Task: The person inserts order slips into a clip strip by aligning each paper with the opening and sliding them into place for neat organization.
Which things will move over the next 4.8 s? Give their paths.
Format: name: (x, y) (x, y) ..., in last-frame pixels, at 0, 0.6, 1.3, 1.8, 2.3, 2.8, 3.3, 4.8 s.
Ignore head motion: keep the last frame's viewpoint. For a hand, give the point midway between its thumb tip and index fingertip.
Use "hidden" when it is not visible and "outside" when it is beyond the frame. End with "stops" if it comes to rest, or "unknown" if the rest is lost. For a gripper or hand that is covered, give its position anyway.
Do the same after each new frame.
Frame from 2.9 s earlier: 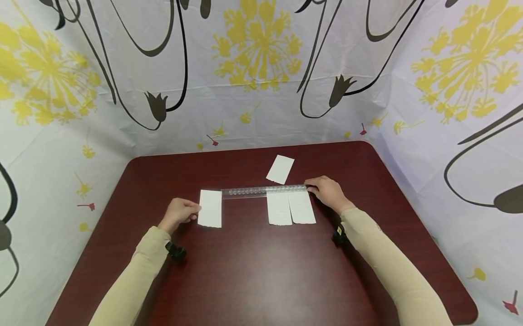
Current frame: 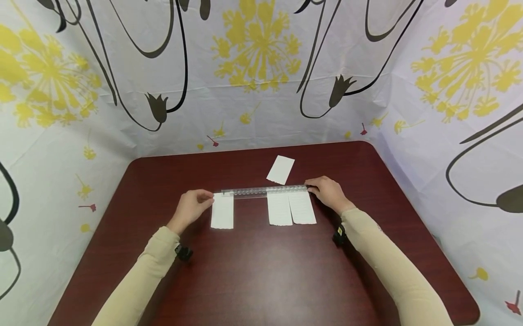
white paper order slip: (223, 211) (223, 210) (226, 210) (228, 210) (230, 210) (233, 210) stops
left hand: (218, 198) (230, 216) (234, 217) (236, 216) (238, 216) (241, 216) stops

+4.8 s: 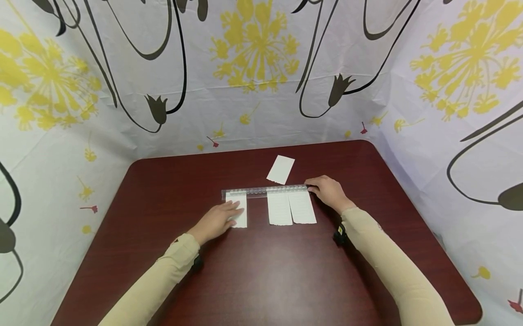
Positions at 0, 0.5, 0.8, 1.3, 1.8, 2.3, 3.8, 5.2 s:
white paper order slip: (236, 209) (236, 209) (238, 209) (240, 209) (240, 209) (240, 209) (242, 209) (247, 209)
left hand: (244, 216) (246, 215) (248, 215) (250, 215) (250, 215) (249, 215) (253, 215) (257, 214)

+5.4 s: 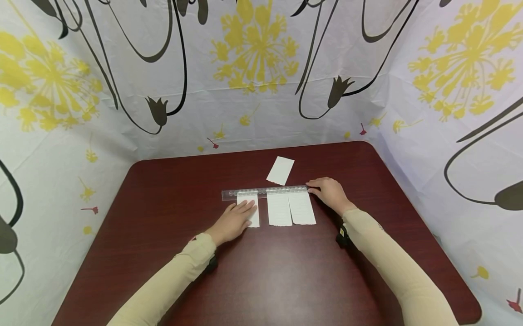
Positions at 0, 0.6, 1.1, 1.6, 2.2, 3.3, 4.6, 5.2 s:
white paper order slip: (248, 209) (248, 209) (249, 209) (249, 210) (253, 210) (253, 210) hidden (259, 209)

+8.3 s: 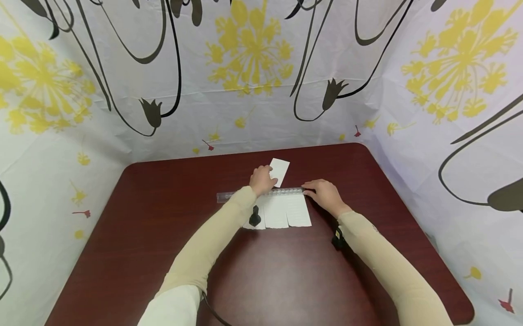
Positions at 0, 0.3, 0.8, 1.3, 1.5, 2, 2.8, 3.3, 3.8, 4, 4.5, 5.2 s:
white paper order slip: (277, 172) (277, 172) (277, 172) (277, 172) (277, 171) (276, 171) (276, 171) (275, 169) (275, 165) (273, 166) (262, 168) (250, 174)
left hand: (279, 174) (277, 174) (275, 169) (273, 168) (273, 169) (271, 170) (270, 170) (271, 166) (270, 162) (268, 163) (257, 166) (245, 173)

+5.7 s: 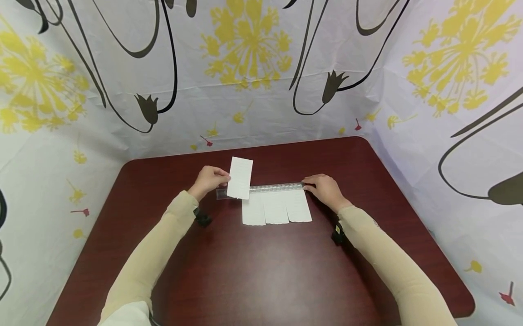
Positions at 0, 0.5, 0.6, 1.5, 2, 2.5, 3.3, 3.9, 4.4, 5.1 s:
white paper order slip: (239, 178) (232, 189) (231, 191) (216, 205) (208, 208) (205, 210) (210, 211) (214, 210) stops
left hand: (234, 178) (226, 189) (224, 192) (210, 206) (202, 209) (199, 212) (204, 212) (209, 210) stops

